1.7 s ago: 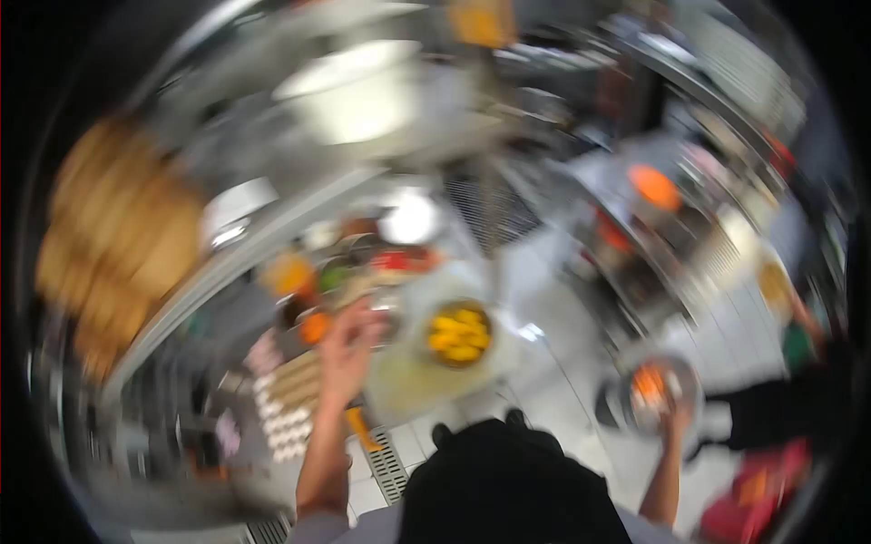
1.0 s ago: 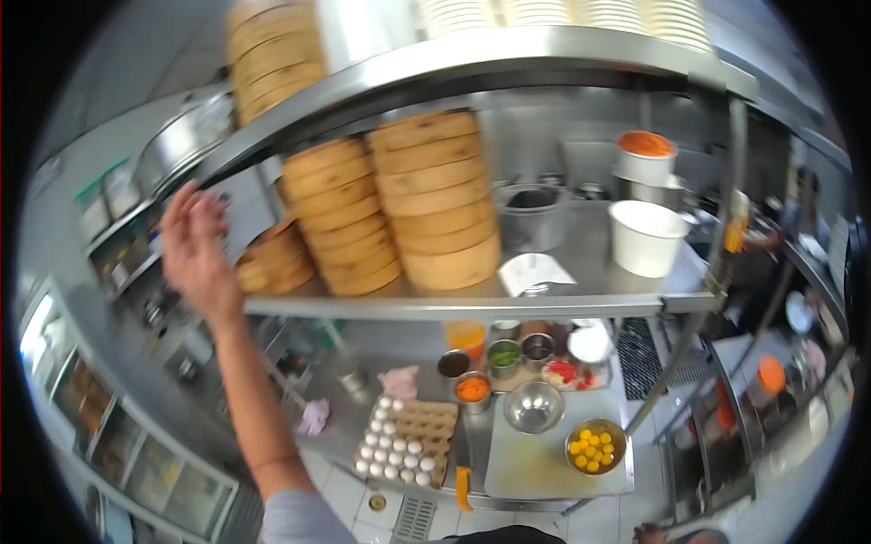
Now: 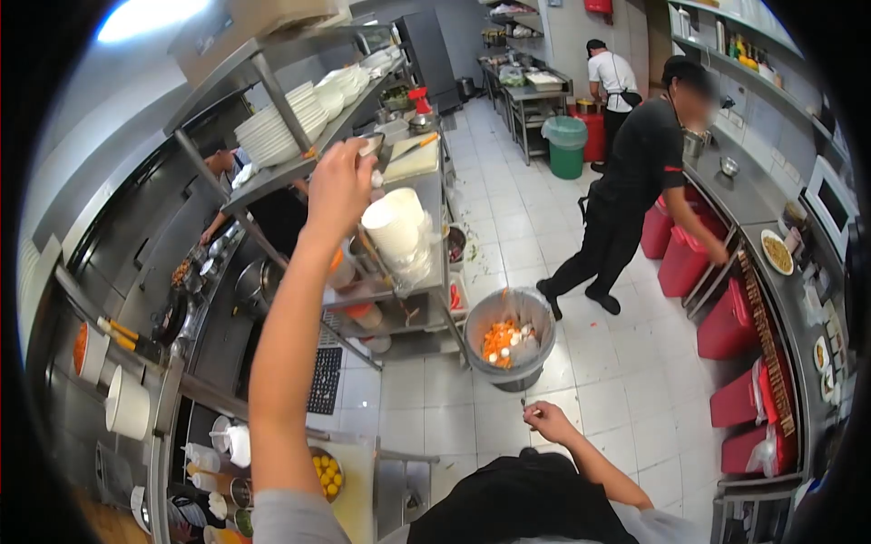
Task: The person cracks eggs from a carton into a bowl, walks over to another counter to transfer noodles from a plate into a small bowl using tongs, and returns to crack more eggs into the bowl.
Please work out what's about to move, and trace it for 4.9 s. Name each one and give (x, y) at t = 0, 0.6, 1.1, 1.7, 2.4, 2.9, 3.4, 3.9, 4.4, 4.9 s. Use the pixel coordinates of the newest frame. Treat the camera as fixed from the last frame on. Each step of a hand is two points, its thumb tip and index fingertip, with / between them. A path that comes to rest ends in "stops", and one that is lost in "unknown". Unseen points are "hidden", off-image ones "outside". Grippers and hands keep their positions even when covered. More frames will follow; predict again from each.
small white square bowl: hidden hidden hidden (324, 65) (679, 127) (743, 405) (779, 391) (796, 370) (815, 384) (830, 388)
left hand: (367, 162)/(362, 148) (331, 90)/(327, 93) (316, 95)/(309, 92) (322, 70)/(316, 68) (638, 127)/(643, 116) (750, 390)/(756, 379) (775, 373)/(775, 379) (796, 362)/(793, 363) (815, 372)/(810, 380) (829, 372)/(824, 381)
right hand: (525, 419)/(527, 416) (595, 365)/(597, 367) (575, 323)/(580, 325) (593, 339)/(597, 340) (757, 368)/(745, 355) (753, 422)/(742, 415) (792, 407)/(782, 407) unknown

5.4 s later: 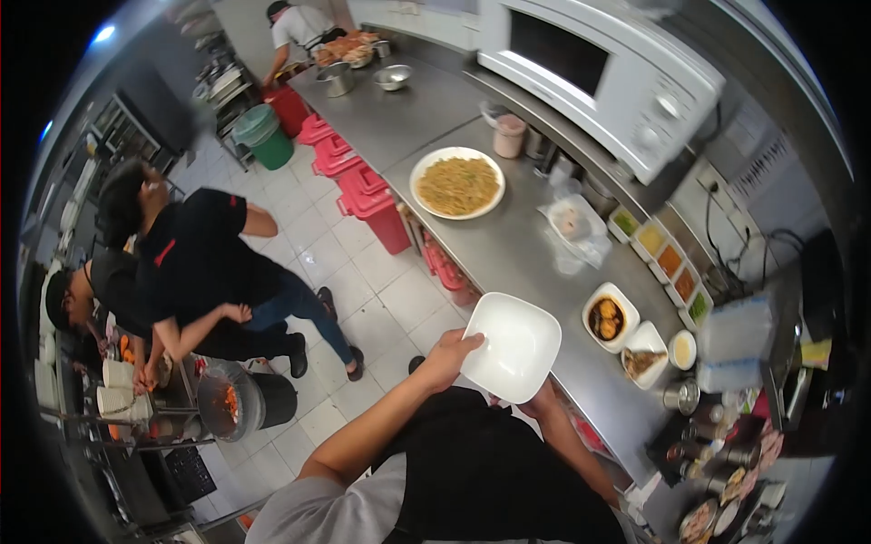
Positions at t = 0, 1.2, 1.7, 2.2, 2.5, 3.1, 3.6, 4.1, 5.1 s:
small white square bowl: (510, 347) (381, 246) (399, 202) (419, 172) (430, 174) (398, 184) (396, 176) (415, 165) (410, 164)
metal tongs: hidden (463, 183) (479, 166) (461, 106) (436, 158) (472, 181) (482, 160) (458, 77) (466, 153)
portion of fried noodles: hidden hidden hidden (440, 104) (427, 180) (399, 189) (396, 181) (414, 170) (412, 167)
left hand: (482, 336)/(493, 339) (357, 245)/(365, 250) (375, 205)/(384, 208) (399, 161)/(408, 176) (408, 161)/(416, 177) (376, 174)/(386, 184) (375, 166)/(385, 178) (394, 154)/(401, 169) (386, 149)/(399, 164)
right hand: (514, 368)/(496, 358) (474, 184)/(482, 174) (478, 170)/(480, 172) (460, 112)/(467, 118) (447, 165)/(455, 158) (473, 187)/(482, 184) (485, 162)/(487, 168) (462, 76)/(469, 87) (465, 161)/(474, 155)

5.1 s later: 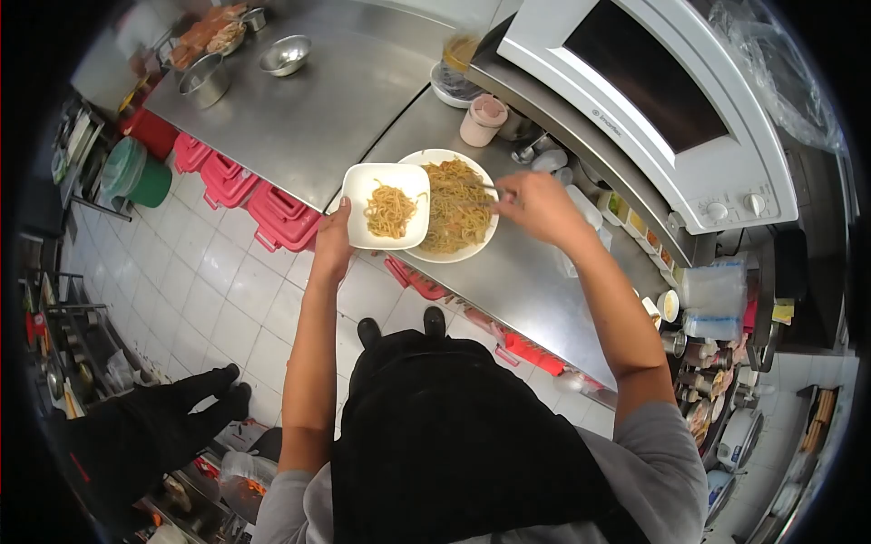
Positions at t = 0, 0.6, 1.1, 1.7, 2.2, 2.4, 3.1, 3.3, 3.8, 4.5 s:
small white square bowl: (385, 207) (395, 212) (395, 209) (366, 235) (397, 213) (403, 213) (367, 223) (366, 225) (368, 217) (411, 207)
metal tongs: (486, 194) (499, 174) (432, 204) (468, 179) (499, 143) (447, 172) (445, 216) (443, 216) (498, 177) (431, 200)
portion of fried noodles: (389, 211) (395, 217) (396, 215) (372, 239) (400, 220) (405, 223) (371, 228) (371, 229) (373, 221) (414, 215)
left hand: (344, 196)/(364, 208) (356, 198)/(372, 213) (354, 198)/(375, 214) (327, 227)/(345, 231) (356, 201)/(374, 216) (361, 200)/(380, 215) (326, 218)/(344, 223) (326, 219)/(342, 222) (327, 208)/(342, 213) (368, 195)/(386, 212)
right hand: (492, 212)/(496, 195) (513, 185)/(515, 174) (460, 212)/(460, 191) (477, 189)/(480, 178) (508, 158)/(512, 152) (464, 190)/(466, 172) (460, 223)/(471, 212) (444, 222)/(456, 217) (498, 186)/(505, 188) (453, 211)/(467, 196)

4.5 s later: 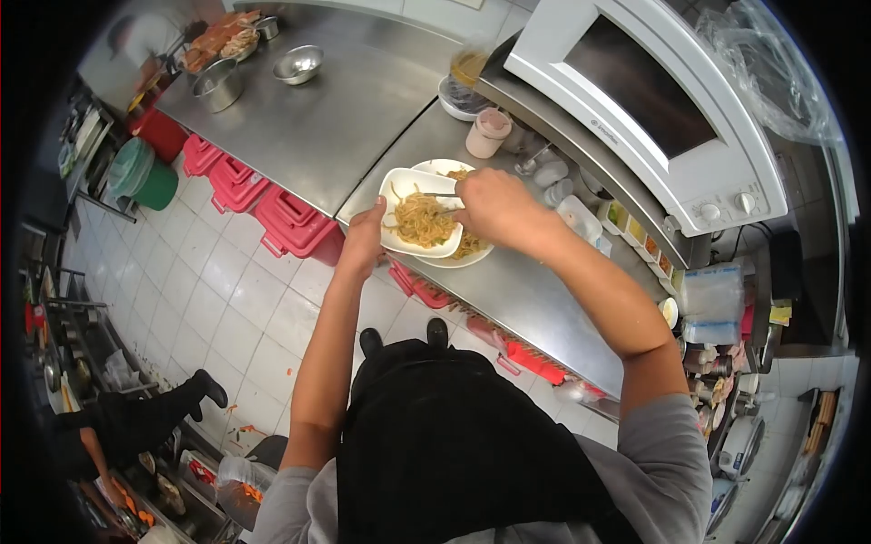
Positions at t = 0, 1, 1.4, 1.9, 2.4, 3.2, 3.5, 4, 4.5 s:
small white square bowl: (421, 212) (390, 208) (393, 197) (424, 194) (429, 199) (409, 192) (426, 194) (414, 195) (410, 189)
metal tongs: (442, 203) (469, 216) (534, 158) (458, 186) (474, 174) (510, 174) (470, 174) (490, 204) (484, 190)
portion of fried noodles: (423, 220) (396, 212) (396, 204) (425, 201) (432, 206) (414, 198) (429, 200) (419, 203) (414, 195)
left hand: (380, 199)/(396, 216) (354, 197)/(369, 207) (353, 186)/(369, 196) (384, 176)/(400, 191) (388, 180)/(404, 196) (373, 178)/(390, 189) (386, 176)/(401, 188) (376, 176)/(391, 189) (375, 171)/(393, 184)
right hand: (462, 213)/(476, 200) (476, 220)/(482, 215) (536, 171)/(541, 175) (472, 194)/(483, 183) (497, 197)/(508, 184) (528, 187)/(531, 179) (496, 178)/(504, 167) (495, 216)/(506, 214) (486, 198)/(498, 200)

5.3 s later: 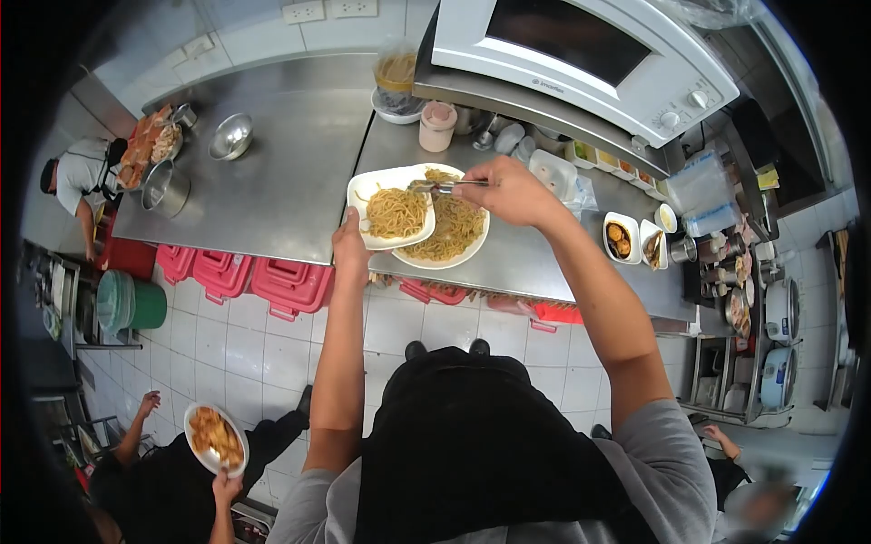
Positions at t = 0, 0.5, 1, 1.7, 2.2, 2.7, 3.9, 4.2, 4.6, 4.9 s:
small white square bowl: (391, 208) (387, 212) (422, 229) (594, 273) (631, 303) (670, 421) outside outside hidden hidden
metal tongs: (452, 185) (438, 189) (485, 222) (702, 259) hidden hidden hidden hidden hidden hidden
portion of fried noodles: (396, 212) (393, 216) (425, 234) (598, 278) (633, 307) (668, 425) outside outside hidden hidden
left hand: (351, 208)/(368, 212) (349, 212)/(366, 214) (389, 228)/(400, 226) (587, 250)/(582, 256) (631, 277)/(623, 285) (684, 398)/(672, 404) (617, 515)/(618, 509) outside outside outside
right hand: (457, 193)/(468, 193) (448, 207)/(458, 191) (494, 241)/(499, 227) (702, 265)/(702, 269) (708, 286)/(708, 290) (666, 460)/(662, 452) outside outside outside outside

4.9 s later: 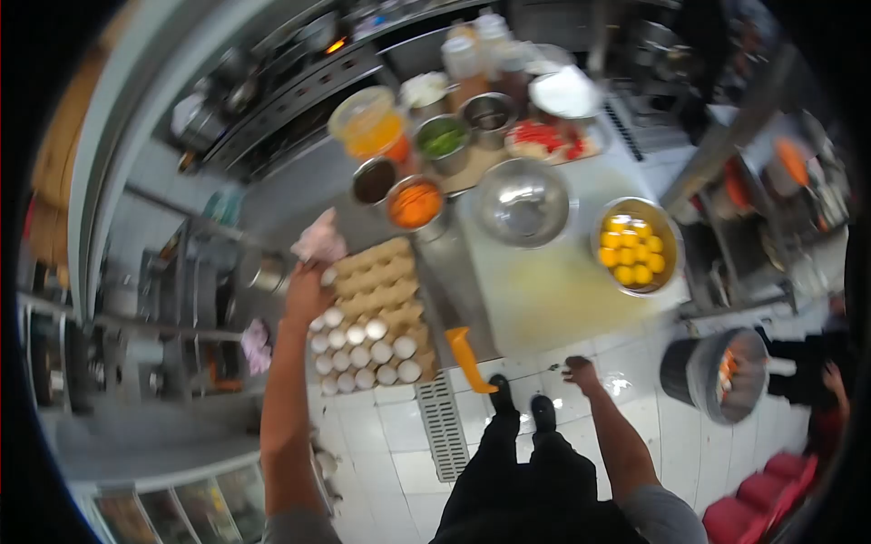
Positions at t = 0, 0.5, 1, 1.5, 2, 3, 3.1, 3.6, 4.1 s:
white egg: (327, 276) (445, 299) (734, 197) (707, 193) (646, 245) (644, 230) (653, 227) (754, 309) hidden
left hand: (328, 288)/(329, 263) (432, 307)/(435, 275) (678, 257)/(672, 241) (667, 234)/(661, 230) (653, 248)/(655, 229) (635, 240)/(648, 217) (649, 234)/(660, 212) (516, 207)/(512, 191) (330, 332)/(323, 311)
right hand: (567, 362)/(563, 359) (594, 409)/(603, 381) (740, 204)/(737, 188) (724, 194)/(709, 185) (662, 232)/(647, 243) (672, 252)/(666, 226) (673, 249)/(671, 222) (775, 328)/(763, 316) (598, 325)/(589, 308)

